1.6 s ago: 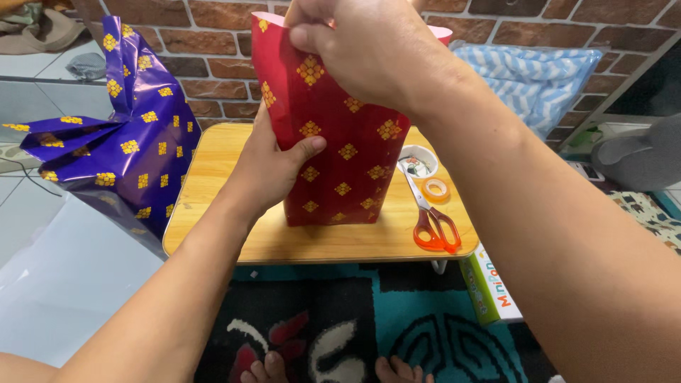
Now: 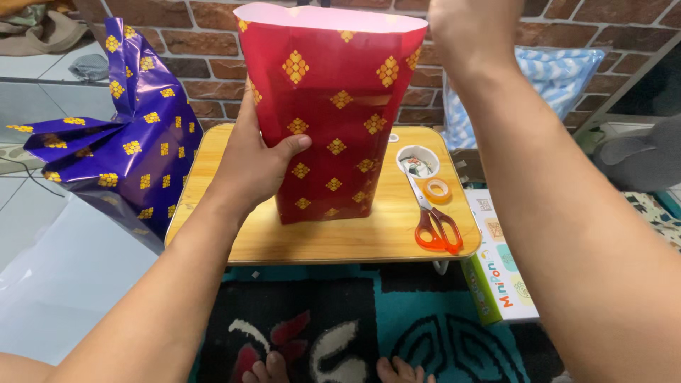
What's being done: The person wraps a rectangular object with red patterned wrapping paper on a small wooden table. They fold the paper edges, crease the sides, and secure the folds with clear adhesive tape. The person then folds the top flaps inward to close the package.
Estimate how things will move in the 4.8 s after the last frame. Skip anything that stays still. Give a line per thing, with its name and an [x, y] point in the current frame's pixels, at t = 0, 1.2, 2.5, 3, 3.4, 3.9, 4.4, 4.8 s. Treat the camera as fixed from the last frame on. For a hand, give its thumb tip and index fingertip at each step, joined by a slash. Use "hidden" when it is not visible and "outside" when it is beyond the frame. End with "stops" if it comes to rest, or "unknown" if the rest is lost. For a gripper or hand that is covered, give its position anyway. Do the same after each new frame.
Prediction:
red gold-patterned wrapping paper package: [330, 122] [334, 128] [333, 132] [332, 131] [336, 131] [333, 134] stops
left hand: [306, 140]/[270, 73] [321, 149]/[279, 86] [323, 140]/[281, 69] [319, 133]/[292, 73] [319, 138]/[287, 78] [322, 141]/[289, 86] [316, 149]/[292, 93] [319, 152]/[302, 105]
right hand: outside [370, 114]/[367, 86] [336, 58]/[342, 49] [319, 60]/[319, 45] [438, 40]/[451, 37] [357, 146]/[363, 121] [345, 144]/[348, 107] [340, 146]/[325, 117]

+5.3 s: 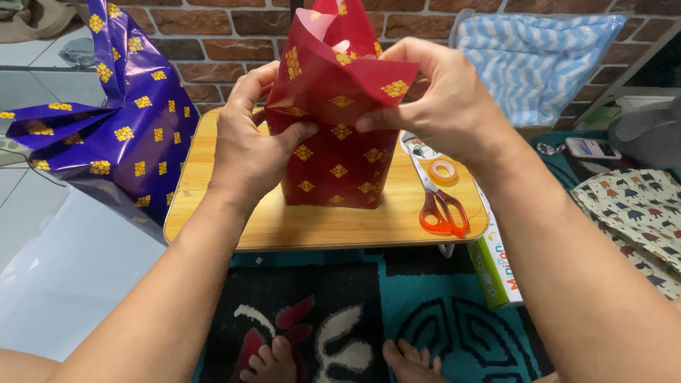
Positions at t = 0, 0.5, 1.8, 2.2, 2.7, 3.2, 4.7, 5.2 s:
red gold-patterned wrapping paper package: [334, 115] [334, 117] [324, 116] [321, 137] [337, 161] [341, 181] [307, 129] [310, 122]
left hand: [315, 130]/[292, 71] [319, 129]/[275, 51] [318, 121]/[299, 86] [288, 99]/[287, 94] [303, 110]/[307, 118] [317, 134]/[312, 131] [242, 65]/[244, 60] [253, 50]/[244, 39]
right hand: [359, 125]/[361, 80] [374, 128]/[348, 5] outside [360, 96]/[359, 84] [413, 65]/[387, 81] [402, 47]/[398, 88] [365, 61]/[365, 46] [357, 79]/[353, 59]

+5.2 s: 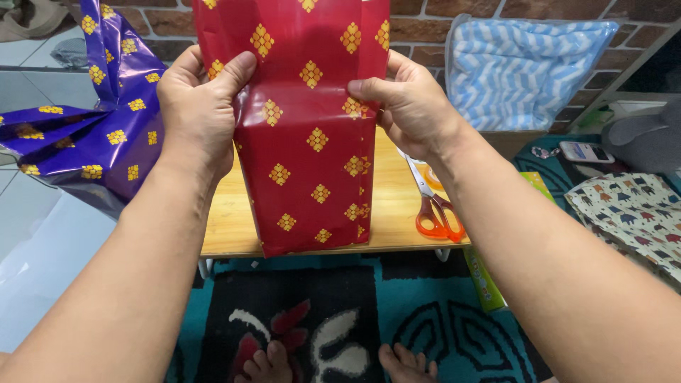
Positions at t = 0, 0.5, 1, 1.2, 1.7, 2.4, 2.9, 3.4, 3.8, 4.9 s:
red gold-patterned wrapping paper package: [306, 128] [315, 132] [340, 134] [340, 135] [336, 135] [339, 132] [336, 125] [339, 128] stops
left hand: [248, 56]/[240, 45] [259, 52]/[251, 47] [294, 48]/[288, 43] [296, 52]/[293, 40] [282, 33]/[278, 26] [290, 39]/[295, 16] [281, 18]/[279, 6] [287, 20]/[286, 4] [309, 38]/[306, 25] [316, 47]/[321, 28]
right hand: [354, 85]/[349, 64] [367, 64]/[359, 60] [397, 51]/[388, 48] [396, 43]/[388, 38] [403, 35]/[395, 30] [407, 31]/[399, 27] [421, 14]/[402, 20] [406, 26]/[401, 17] [397, 35]/[399, 26] [399, 26]/[390, 21]

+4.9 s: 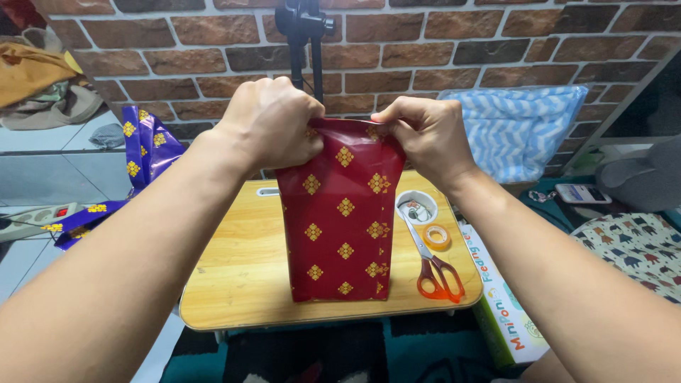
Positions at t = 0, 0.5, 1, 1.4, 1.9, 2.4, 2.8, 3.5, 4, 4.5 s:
left hand: [312, 139]/[316, 122] [322, 147]/[311, 125] [324, 142]/[315, 118] [304, 128]/[319, 118] [300, 128]/[318, 122] [297, 120]/[290, 91] [303, 155]/[300, 147] [288, 123]/[287, 114] [275, 115]/[290, 107] [273, 121]/[291, 120]
right hand: [382, 120]/[374, 118] [369, 129]/[370, 115] [367, 126]/[365, 108] [365, 112]/[354, 103] [369, 113]/[363, 108] [372, 148]/[371, 124] [378, 139]/[372, 131] [384, 116]/[377, 107] [379, 120]/[376, 108] [395, 119]/[382, 118]

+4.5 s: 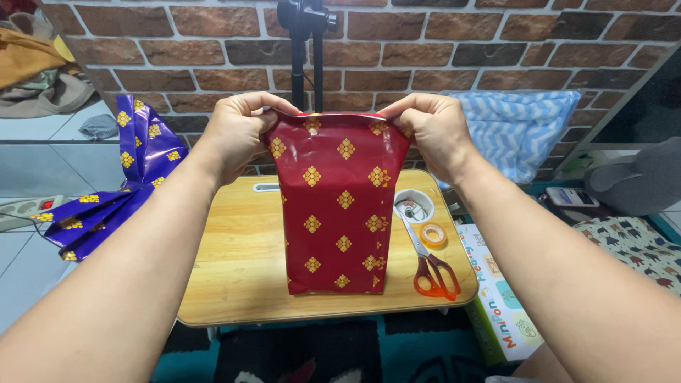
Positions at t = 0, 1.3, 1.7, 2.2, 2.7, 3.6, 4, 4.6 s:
left hand: [278, 113]/[296, 113] [339, 144]/[345, 122] [349, 147]/[346, 126] [362, 122]/[359, 120] [357, 124]/[357, 123] [290, 126]/[286, 124] [282, 109]/[285, 112] [305, 122]/[316, 116]
right hand: [397, 116]/[384, 114] [380, 118]/[400, 111] [400, 111]/[397, 121] [392, 115]/[406, 110] [381, 119]/[380, 110] [342, 124]/[339, 117] [336, 122]/[335, 113] [350, 116]/[349, 109]

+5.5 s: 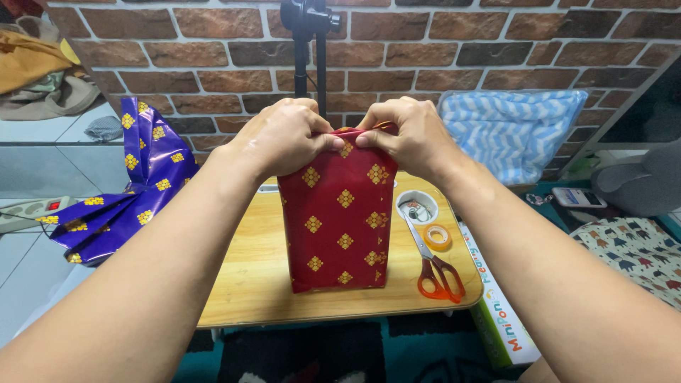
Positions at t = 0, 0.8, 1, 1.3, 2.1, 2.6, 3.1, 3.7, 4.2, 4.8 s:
red gold-patterned wrapping paper package: [338, 206] [334, 205] [335, 203] [334, 205] [331, 201] [326, 202] [325, 204] [319, 199] stops
left hand: [342, 145]/[330, 138] [342, 142]/[352, 131] [342, 139]/[354, 130] [349, 137]/[351, 131] [344, 137]/[330, 136] [335, 136]/[338, 136] [335, 143]/[333, 136] [257, 100]/[266, 86] [248, 116]/[262, 120] [297, 141]/[299, 128]
right hand: [359, 140]/[363, 129] [387, 130]/[396, 112] [395, 124]/[400, 114] [388, 135]/[387, 120] [383, 124]/[376, 118] [379, 127]/[372, 121] [365, 133]/[355, 113] [343, 136]/[324, 122] [325, 135]/[323, 129] [329, 134]/[327, 127]

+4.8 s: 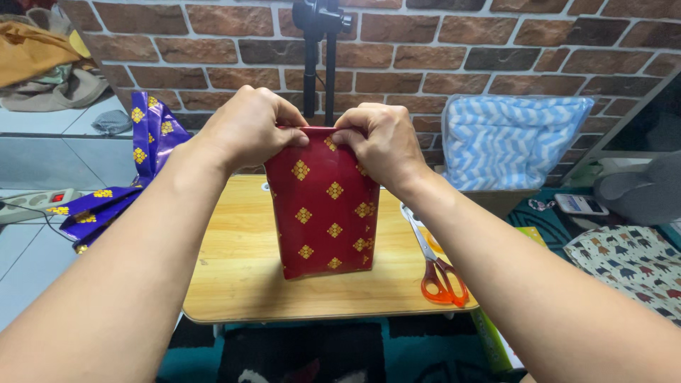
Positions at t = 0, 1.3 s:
right hand: [337, 135]/[336, 128] [380, 130]/[372, 121]

